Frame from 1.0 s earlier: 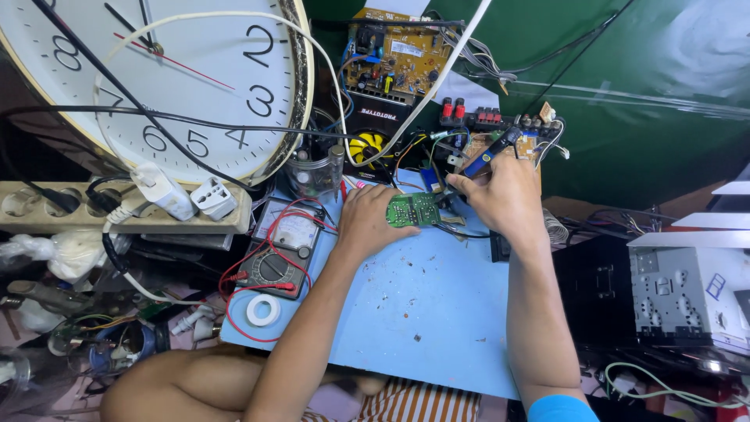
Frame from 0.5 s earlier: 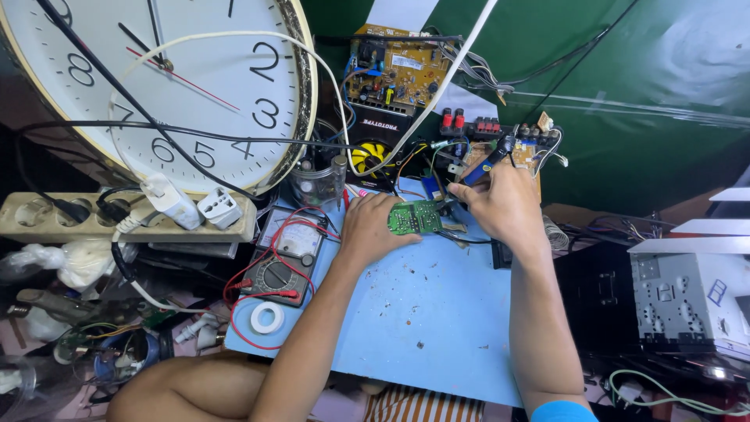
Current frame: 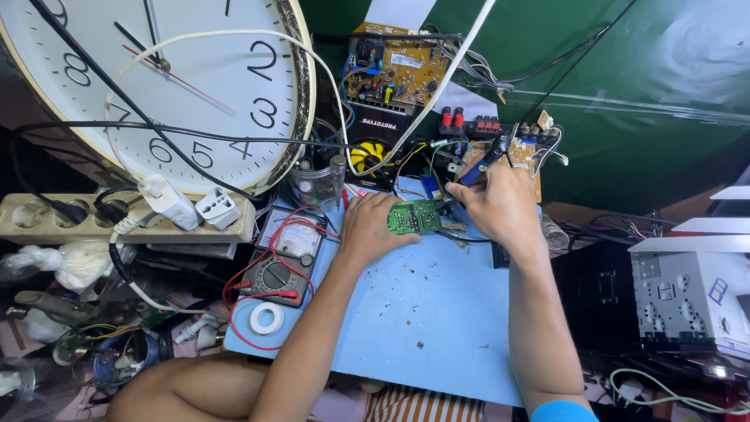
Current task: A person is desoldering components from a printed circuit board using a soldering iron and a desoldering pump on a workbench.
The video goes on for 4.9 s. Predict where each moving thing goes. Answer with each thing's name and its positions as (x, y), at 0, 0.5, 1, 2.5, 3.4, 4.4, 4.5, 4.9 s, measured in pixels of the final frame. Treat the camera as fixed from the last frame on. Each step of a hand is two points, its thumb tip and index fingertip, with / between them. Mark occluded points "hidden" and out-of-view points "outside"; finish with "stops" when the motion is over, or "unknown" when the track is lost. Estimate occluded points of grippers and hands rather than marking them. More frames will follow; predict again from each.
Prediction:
right hand: (455, 190)/(476, 203) (458, 190)/(468, 196) (458, 187)/(466, 191) (454, 191)/(458, 182) (450, 191)/(472, 193) (457, 188)/(476, 198) (456, 191)/(471, 201) (453, 194)/(460, 189)

